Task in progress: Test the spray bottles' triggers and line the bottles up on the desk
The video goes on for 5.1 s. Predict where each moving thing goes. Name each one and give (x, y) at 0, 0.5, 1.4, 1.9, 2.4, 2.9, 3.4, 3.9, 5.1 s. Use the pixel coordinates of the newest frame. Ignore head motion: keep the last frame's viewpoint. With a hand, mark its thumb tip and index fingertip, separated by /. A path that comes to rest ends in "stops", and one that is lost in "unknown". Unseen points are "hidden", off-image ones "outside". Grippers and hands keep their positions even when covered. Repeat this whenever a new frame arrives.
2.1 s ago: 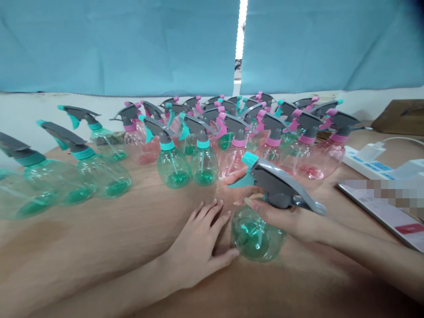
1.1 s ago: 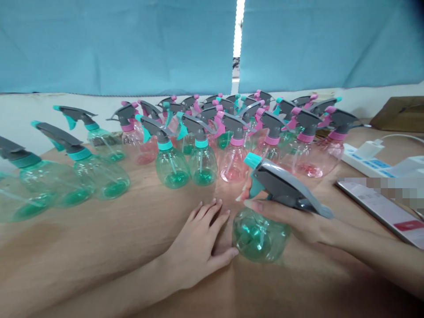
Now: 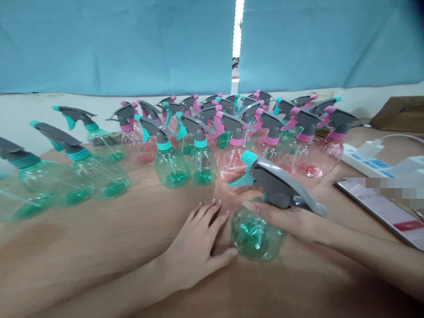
right hand: (246, 203)/(243, 209) (241, 201)/(237, 206) (245, 204)/(235, 198) unknown

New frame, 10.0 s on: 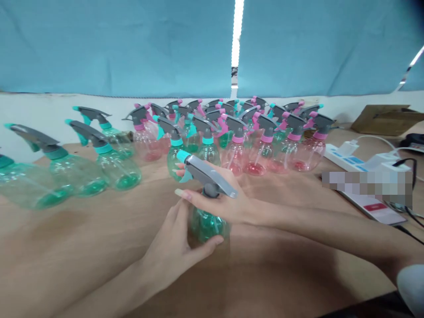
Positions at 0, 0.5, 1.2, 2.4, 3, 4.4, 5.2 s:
green spray bottle with grey and teal trigger: (209, 210) (147, 204) (149, 168) (148, 160) stops
green spray bottle with grey and teal trigger: (179, 155) (179, 155) (178, 158) (181, 162) (186, 187) (258, 202) (262, 193)
left hand: (214, 233)/(203, 193) (157, 224)/(143, 193) (154, 183)/(138, 161) (154, 174)/(138, 154) (166, 212)/(154, 183) (270, 235)/(254, 190) (239, 221)/(236, 190)
right hand: (181, 197)/(184, 181) (131, 228)/(127, 183) (157, 133)/(162, 116) (159, 136)/(161, 125) (158, 160)/(159, 146) (252, 175)/(248, 170) (250, 172)/(248, 168)

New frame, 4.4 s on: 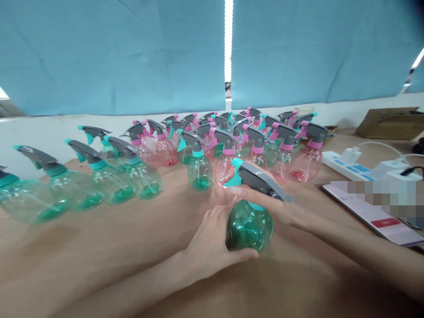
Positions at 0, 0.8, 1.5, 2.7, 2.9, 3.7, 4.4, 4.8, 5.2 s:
green spray bottle with grey and teal trigger: (251, 217) (248, 200) (250, 203) stops
left hand: (260, 257)/(244, 205) (230, 238)/(228, 203) (231, 237)/(228, 204) (233, 237)/(230, 205) stops
right hand: (234, 191)/(231, 185) (232, 188)/(231, 183) (237, 183)/(246, 188) (233, 187)/(222, 171) (234, 187)/(222, 169) (233, 186)/(222, 169) (234, 189)/(222, 168) (237, 190)/(234, 189) (236, 189)/(229, 189)

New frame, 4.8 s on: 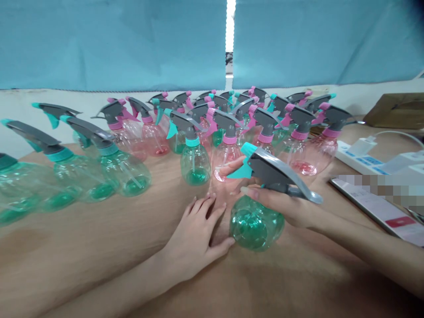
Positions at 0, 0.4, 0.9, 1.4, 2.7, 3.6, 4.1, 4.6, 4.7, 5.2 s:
green spray bottle with grey and teal trigger: (260, 211) (260, 211) (266, 213) (267, 211) (263, 209) (265, 210) (262, 210) (265, 213) (265, 213) (268, 217)
right hand: (243, 192)/(239, 191) (241, 191)/(232, 191) (243, 186)/(243, 194) (238, 190)/(224, 173) (240, 191)/(228, 190) (242, 191)/(237, 190) (246, 191)/(244, 196) (245, 194)/(233, 192) (246, 194)/(234, 185) (248, 198)/(244, 202)

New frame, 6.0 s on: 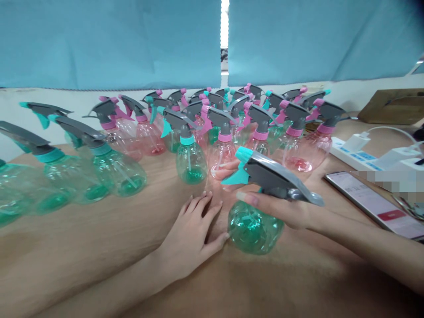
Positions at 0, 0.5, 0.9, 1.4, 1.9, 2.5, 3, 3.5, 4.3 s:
right hand: (232, 198)/(218, 181) (233, 190)/(226, 185) (237, 191)/(239, 205) (240, 195)/(218, 175) (239, 194)/(218, 174) (239, 197)/(224, 188) (244, 198)/(253, 205) (241, 198)/(243, 205) (238, 198)/(222, 192)

